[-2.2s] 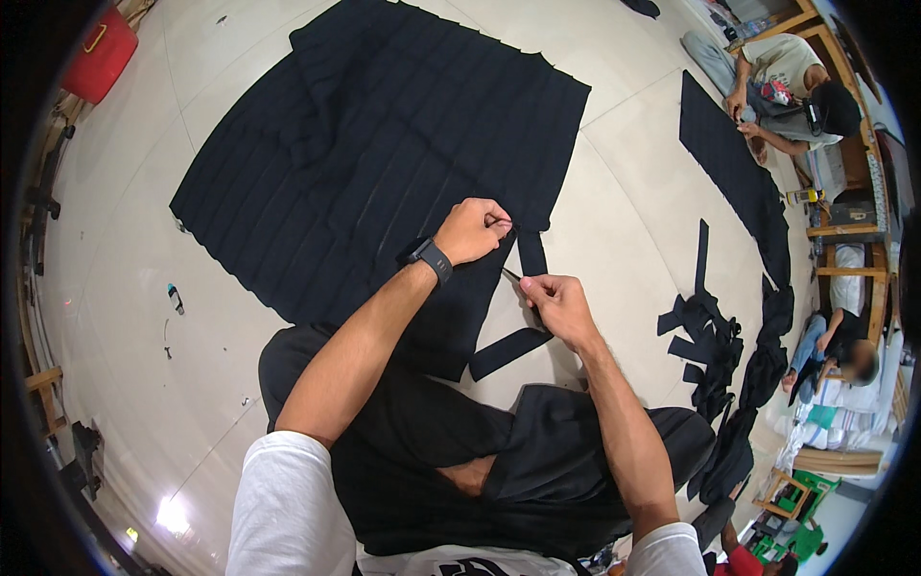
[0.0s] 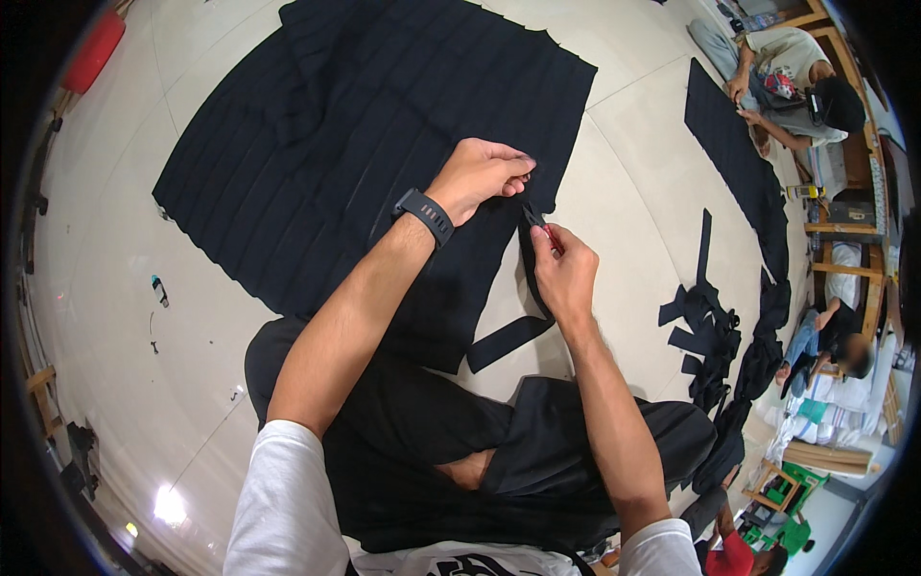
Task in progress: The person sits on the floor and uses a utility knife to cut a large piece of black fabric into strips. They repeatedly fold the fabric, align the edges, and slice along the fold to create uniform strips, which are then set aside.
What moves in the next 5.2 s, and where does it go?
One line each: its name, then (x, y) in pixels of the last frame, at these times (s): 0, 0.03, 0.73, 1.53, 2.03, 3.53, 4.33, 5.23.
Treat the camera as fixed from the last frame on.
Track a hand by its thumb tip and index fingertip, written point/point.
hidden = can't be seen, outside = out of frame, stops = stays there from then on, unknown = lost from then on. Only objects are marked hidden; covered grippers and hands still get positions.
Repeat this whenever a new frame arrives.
red thread snips: (541, 226) (542, 226) (593, 236) (600, 248) stops
small tangle of black thread: hidden hidden (154, 345) (147, 394) stops
left hand: (532, 161)/(533, 166) (532, 163)/(533, 168) (150, 310)/(152, 299) (267, 238)/(263, 198) (485, 269)/(500, 223) unknown
right hand: (536, 226)/(543, 225) (535, 226)/(542, 225) (592, 241)/(600, 235) (497, 257)/(499, 258) (503, 266)/(499, 264) (512, 256)/(514, 257) (503, 261)/(505, 258) (552, 241)/(543, 243)

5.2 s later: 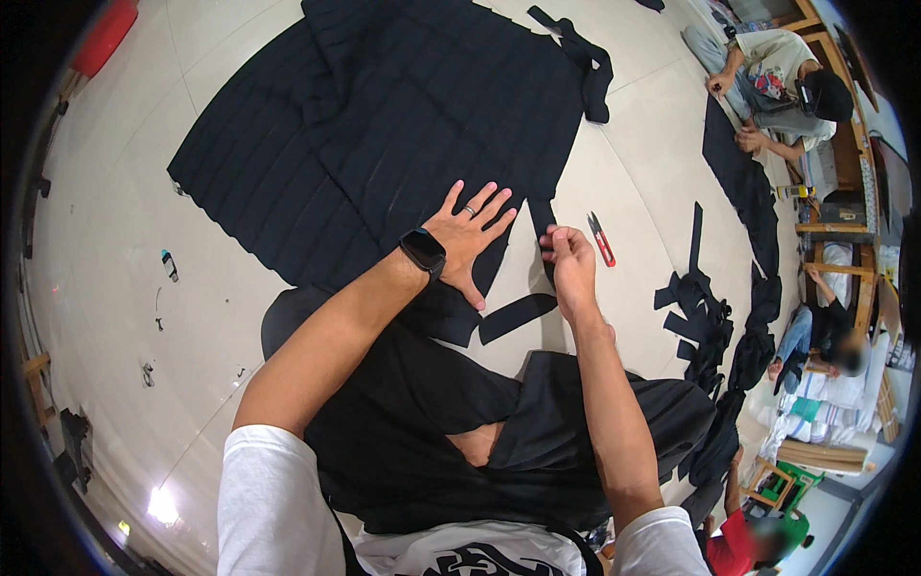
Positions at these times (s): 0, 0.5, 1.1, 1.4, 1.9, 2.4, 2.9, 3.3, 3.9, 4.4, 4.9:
long black thread: hidden hidden hidden hidden hidden hidden (645, 251) (656, 259) (688, 278) (676, 291) (636, 297)
right hand: (557, 230)/(549, 233) (517, 244)/(521, 236) (567, 218)/(557, 223) (557, 216)/(567, 210) (585, 263)/(591, 270) (807, 189)/(793, 175) (767, 252)/(768, 279) (779, 262)/(769, 288) (796, 286)/(776, 296) (752, 299)/(742, 306) (708, 318)/(701, 320)

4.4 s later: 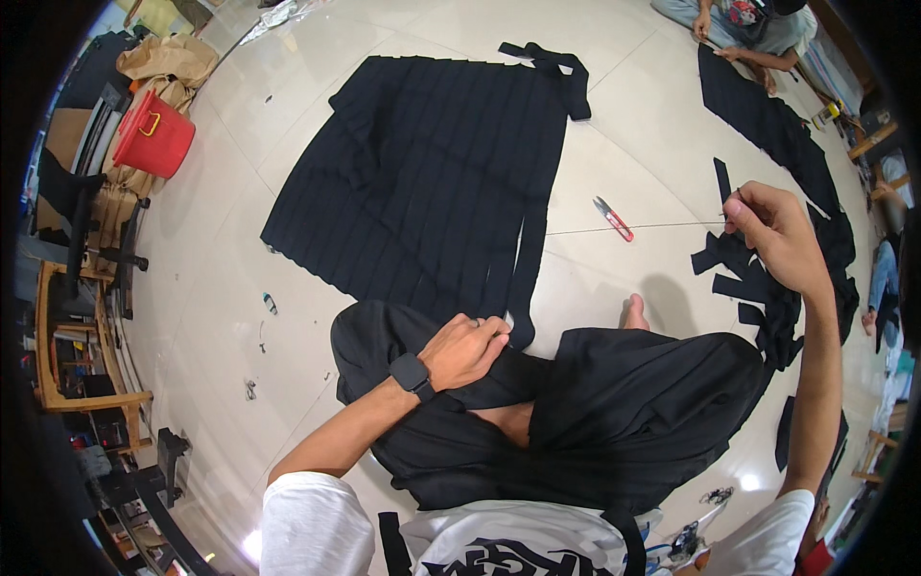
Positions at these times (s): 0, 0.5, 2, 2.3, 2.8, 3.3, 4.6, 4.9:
red thread snips: (613, 219) (613, 219) (611, 212) (585, 214) (539, 243) (544, 233) (517, 330) (521, 322)
long black thread: (648, 226) (608, 242) hidden hidden hidden (483, 234) (459, 277) (456, 276)
left hand: (504, 342)/(501, 335) (546, 402)/(538, 362) (526, 255)/(505, 255) (500, 239)/(500, 244) (501, 229)/(503, 231) (490, 227)/(494, 230) (469, 272)/(472, 273) (465, 270)/(468, 272)
right hand: (729, 203)/(732, 219) (685, 240)/(691, 248) (617, 218)/(634, 205) (586, 225)/(589, 222) (540, 251)/(549, 245) (546, 240)/(554, 240) (522, 336)/(526, 332) (530, 331)/(535, 325)

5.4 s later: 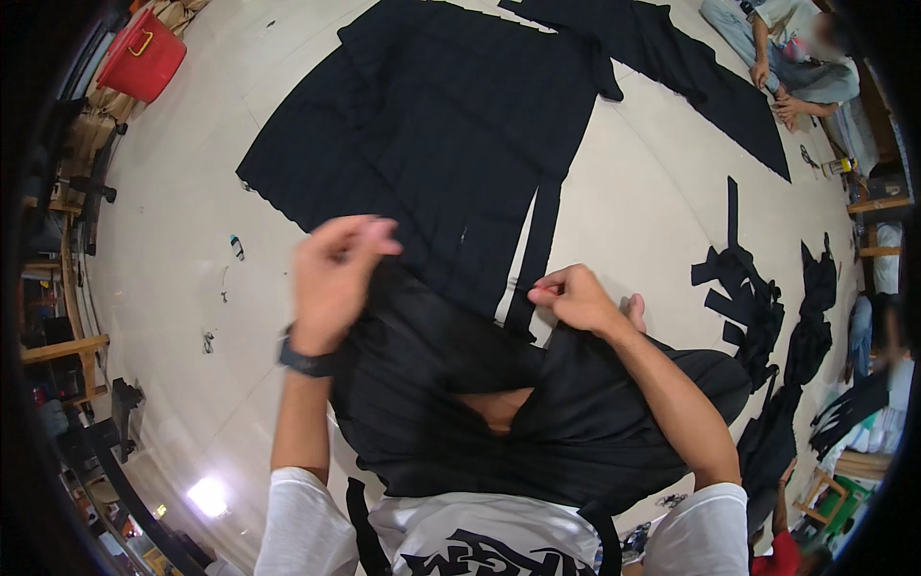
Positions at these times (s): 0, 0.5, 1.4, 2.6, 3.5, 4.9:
red thread snips: (531, 288) (532, 294) (536, 321) (524, 319) (503, 318) (620, 227)
long black thread: (318, 314) (240, 359) stops
left hand: (381, 228)/(386, 223) (256, 284)/(240, 253) (504, 317)/(508, 315) (503, 296)/(504, 295) (497, 288)/(497, 285) (496, 277)/(489, 230)
right hand: (534, 296)/(537, 292) (529, 303)/(537, 294) (539, 331)/(543, 318) (529, 321)/(534, 317) (506, 320)/(510, 322) (612, 227)/(624, 219)

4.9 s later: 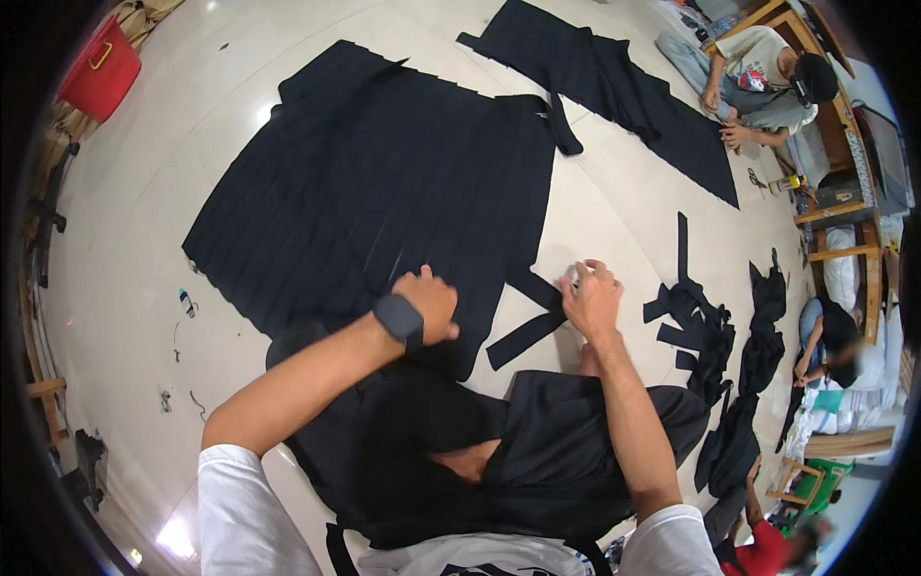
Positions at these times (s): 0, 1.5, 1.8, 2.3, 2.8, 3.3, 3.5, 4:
large black pleated fabric: (386, 209) (356, 235) (356, 235) (359, 233) stops
red thread snips: (574, 279) (594, 297) stops
right hand: (564, 277)/(577, 267) (514, 293)/(521, 279) (521, 286)/(525, 277) (505, 288)/(497, 295) (507, 286)/(502, 284) (514, 299)/(507, 300) (514, 298)/(504, 303) (510, 288)/(504, 292)

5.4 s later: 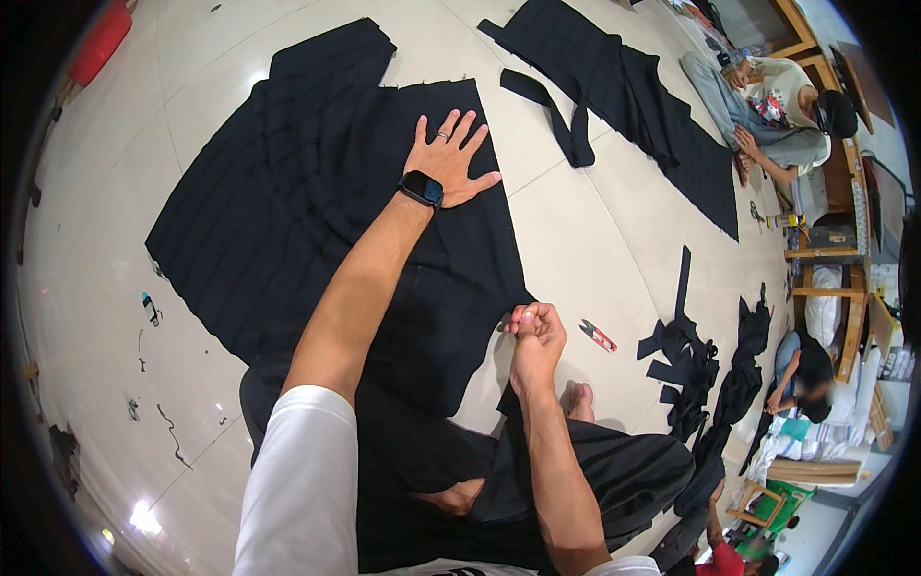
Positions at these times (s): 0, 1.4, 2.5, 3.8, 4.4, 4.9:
right hand: (523, 306)/(522, 311) (520, 288)/(529, 280) (522, 272)/(533, 258) (542, 286)/(543, 282) (538, 279)/(533, 279) (548, 267)/(544, 272)

